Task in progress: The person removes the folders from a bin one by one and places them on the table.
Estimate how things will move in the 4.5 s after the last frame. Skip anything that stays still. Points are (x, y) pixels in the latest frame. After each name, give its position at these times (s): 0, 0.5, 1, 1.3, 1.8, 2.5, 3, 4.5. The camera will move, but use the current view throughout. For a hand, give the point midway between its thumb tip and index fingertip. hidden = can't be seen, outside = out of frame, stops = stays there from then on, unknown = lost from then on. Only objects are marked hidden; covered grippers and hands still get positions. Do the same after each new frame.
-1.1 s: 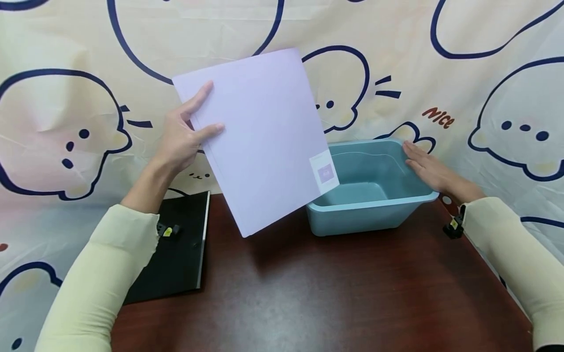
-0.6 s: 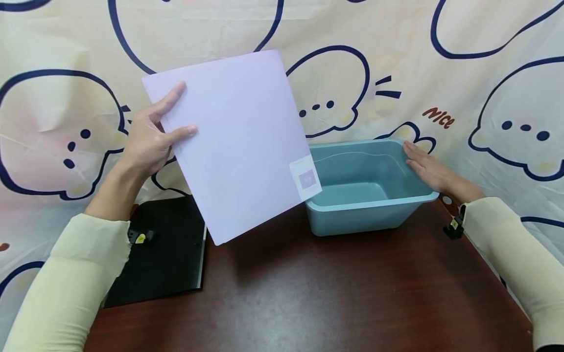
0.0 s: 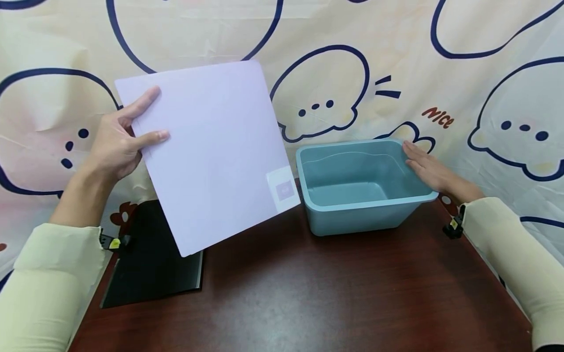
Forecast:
lavender folder: (212, 154) (220, 173) (234, 194) (240, 201) (246, 213) (253, 222) (256, 227) hidden
left hand: (159, 113) (172, 132) (196, 152) (205, 159) (214, 172) (225, 185) (227, 191) unknown

